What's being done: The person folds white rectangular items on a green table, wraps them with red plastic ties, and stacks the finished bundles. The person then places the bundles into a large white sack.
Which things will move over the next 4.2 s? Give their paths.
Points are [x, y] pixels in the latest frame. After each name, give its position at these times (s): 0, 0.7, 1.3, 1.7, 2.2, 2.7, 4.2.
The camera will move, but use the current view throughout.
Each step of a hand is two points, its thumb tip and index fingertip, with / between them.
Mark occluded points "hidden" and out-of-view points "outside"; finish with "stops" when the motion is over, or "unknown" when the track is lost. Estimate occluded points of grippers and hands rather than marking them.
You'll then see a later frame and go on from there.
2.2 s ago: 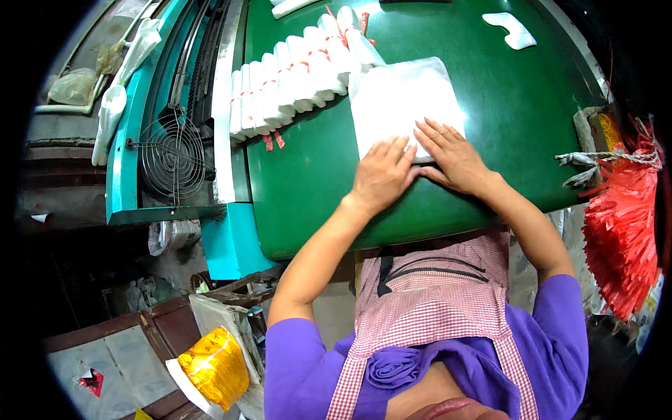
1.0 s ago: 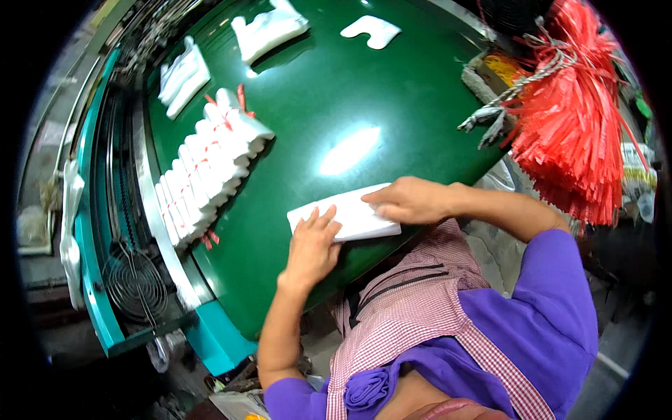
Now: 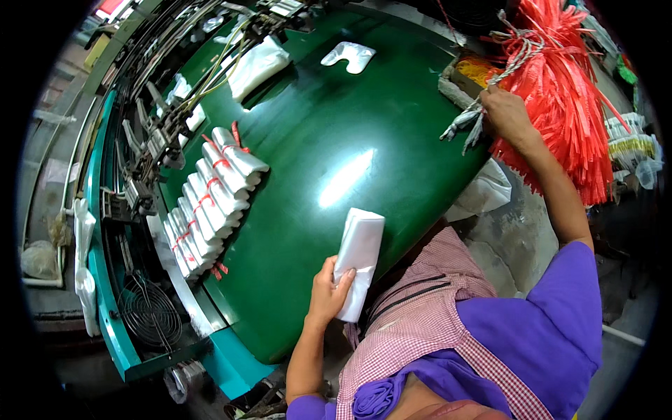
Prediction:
folded stack of white plastic bags: [358, 262] [311, 288] [323, 290] [290, 247] [312, 258] [312, 260] [206, 164]
red plastic tie: hidden [400, 179] [341, 227] [322, 278] [276, 239] [271, 257] [198, 163]
left hand: [349, 272]/[343, 260] [313, 287]/[323, 264] [332, 285]/[347, 259] [305, 253]/[296, 236] [341, 233]/[333, 212] [338, 229]/[336, 229] [267, 172]/[259, 158]
right hand: [489, 107]/[486, 102] [372, 217]/[363, 215] [368, 243]/[354, 228] [384, 281]/[382, 275] [349, 222]/[336, 229] [356, 258]/[353, 255] [262, 105]/[241, 94]

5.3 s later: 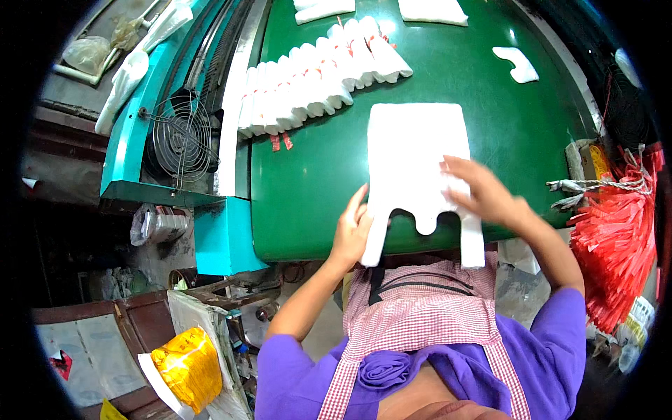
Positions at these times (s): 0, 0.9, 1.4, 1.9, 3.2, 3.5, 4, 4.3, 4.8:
folded stack of white plastic bags: [420, 168] [421, 165] [415, 154] [414, 165] [441, 204] [436, 226] [412, 228] [426, 220] [438, 211]
red plastic tie: hidden hidden hidden hidden hidden hidden [496, 216] [480, 190] [407, 164]
left hand: [373, 212]/[366, 188] [400, 218]/[413, 206] [412, 189]/[411, 174] [395, 203]/[405, 189] [414, 212]/[414, 188] [420, 228]/[420, 213] [393, 230]/[397, 219] [398, 219]/[405, 206] [409, 200]/[425, 175]
right hand: [451, 195]/[443, 171] [426, 219]/[429, 213] [419, 212]/[420, 176] [466, 197]/[446, 187] [471, 177]/[471, 173] [571, 209]/[562, 202] [417, 282]/[418, 282] [421, 260]/[424, 257] [432, 180]/[418, 187]

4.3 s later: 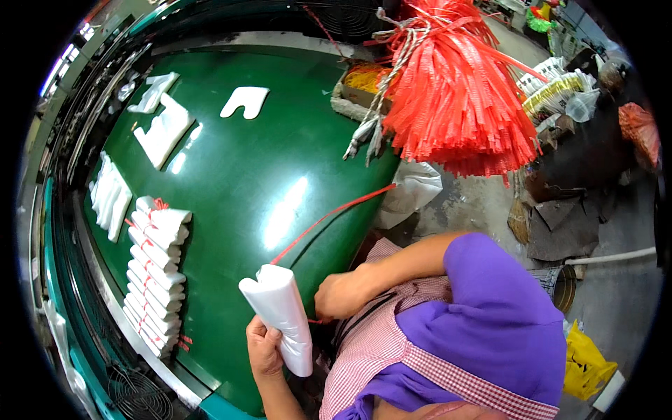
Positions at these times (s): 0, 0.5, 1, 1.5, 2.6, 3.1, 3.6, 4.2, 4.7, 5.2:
folded stack of white plastic bags: [281, 315] [290, 291] [292, 274] [283, 287] [174, 196] [169, 223] hidden hidden hidden hidden
red plastic tie: [310, 229] [243, 283] [243, 289] [261, 294] [189, 196] [172, 229] hidden hidden hidden hidden
row of tied white bag bundles: [155, 275] [155, 275] [155, 275] [155, 275] [164, 268] [165, 282] [165, 284] [182, 286] [251, 314] [244, 313]
single white bag bundle with red tie: [142, 333] [142, 333] [142, 333] [142, 333] [142, 333] [142, 333] [142, 333] [142, 333] [142, 333] [214, 364]
left hand: [272, 328]/[274, 309] [277, 294]/[264, 271] [268, 289]/[270, 288] [249, 292]/[248, 296] [164, 283]/[161, 275] [175, 290]/[147, 297] [172, 297]/[146, 296] [182, 305]/[159, 315] [258, 350]/[218, 365] [236, 374]/[221, 374]
right hand: [328, 322]/[331, 314] [264, 279]/[264, 290] [294, 313]/[293, 307] [288, 299]/[287, 293] [166, 214]/[160, 180] [181, 246]/[162, 210] [193, 253]/[180, 211] [202, 250]/[182, 212] [273, 267]/[242, 219] [266, 260]/[243, 210]

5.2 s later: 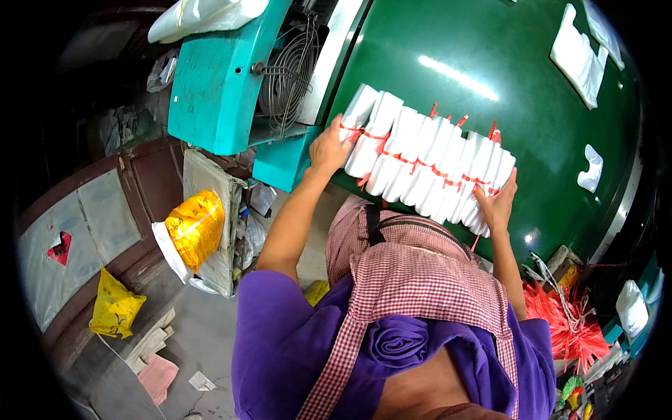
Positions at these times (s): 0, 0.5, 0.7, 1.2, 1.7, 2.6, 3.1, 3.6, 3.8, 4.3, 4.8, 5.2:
row of tied white bag bundles: [430, 165] [432, 168] [430, 169] [439, 170] [442, 166] [210, 314] [189, 246] [184, 247] [178, 257] [183, 255] [198, 256] [191, 249]
single white bag bundle with red tie: [355, 118] [378, 25] [378, 25] [378, 25] [378, 25] hidden hidden hidden hidden hidden hidden hidden
white and yellow woven sack: [191, 232] [191, 232] [191, 232] [191, 232] [191, 232] [191, 232] [191, 232] [191, 232] [191, 232] [186, 224] [166, 241] [189, 217]
left hand: [351, 141]/[340, 119] [367, 101]/[357, 77] [375, 139]/[363, 120] [410, 165]/[388, 118] [411, 168]/[378, 128] [218, 332]/[201, 343] [187, 261]/[172, 266] [175, 262]/[168, 259] [163, 245]/[155, 238] [178, 247]/[179, 245] [182, 236]/[182, 225] [187, 252]/[179, 238]
right hand: [477, 188]/[516, 169] [475, 191]/[514, 172] [475, 190]/[515, 171] [461, 187]/[497, 163] [469, 174]/[501, 144] [200, 315]/[159, 301] [182, 246]/[158, 225] [184, 241]/[162, 218] [188, 247]/[176, 232] [178, 211]/[175, 202] [163, 253]/[161, 250] [175, 273]/[175, 267]

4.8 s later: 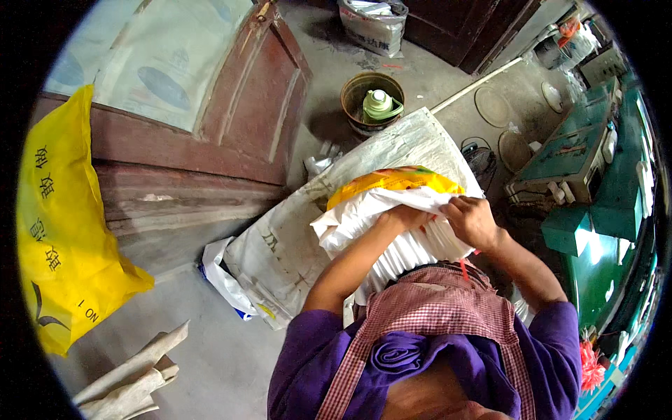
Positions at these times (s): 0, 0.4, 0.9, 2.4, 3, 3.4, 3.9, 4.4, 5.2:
row of tied white bag bundles: [410, 247] [398, 234] [384, 217] [393, 212] [366, 184] [362, 202] [362, 209] stops
white and yellow woven sack: [386, 199] [378, 192] [371, 202] [365, 203] [353, 178] [357, 185] [332, 191] [337, 176] [334, 168]
left hand: [439, 212]/[441, 199] [420, 235]/[422, 211] [320, 232]/[316, 223] [356, 234]/[359, 210] [384, 212]/[393, 205] [364, 199]/[371, 193] [279, 187]/[286, 183] [267, 197]/[260, 187] [428, 232]/[431, 221]
right hand: [451, 218]/[449, 212] [328, 254]/[331, 243] [339, 244]/[337, 236] [424, 191]/[422, 179] [406, 202]/[410, 198] [411, 180]/[412, 190] [364, 166]/[366, 166] [401, 136]/[403, 128] [472, 281]/[476, 276]

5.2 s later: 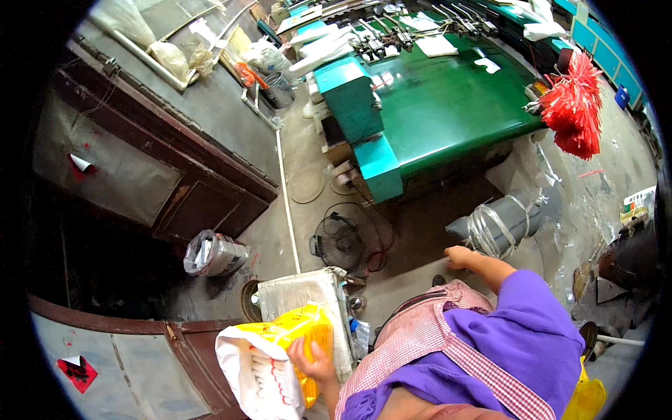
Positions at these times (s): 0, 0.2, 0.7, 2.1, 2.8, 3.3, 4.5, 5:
large pile of flat white plastic bags: hidden hidden [375, 49] [375, 49] [375, 49] [374, 54] [436, 95] [427, 73]
U-shaped white plastic offcut: [488, 64] [488, 64] [488, 64] [488, 64] [488, 64] [488, 64] [488, 64] [494, 79]
left hand: [313, 344]/[302, 340] [371, 290]/[365, 279] [405, 207]/[401, 195] [408, 121]/[399, 111] [415, 136]/[407, 123] [417, 136]/[409, 126] [409, 74]/[399, 68] [427, 107]/[421, 98]
right hand: [448, 266]/[447, 257] [486, 253]/[488, 249] [485, 265]/[488, 260] [486, 126]/[483, 116] [449, 66]/[447, 59] [364, 47]/[363, 35] [434, 95]/[438, 98] [501, 92]/[511, 86]

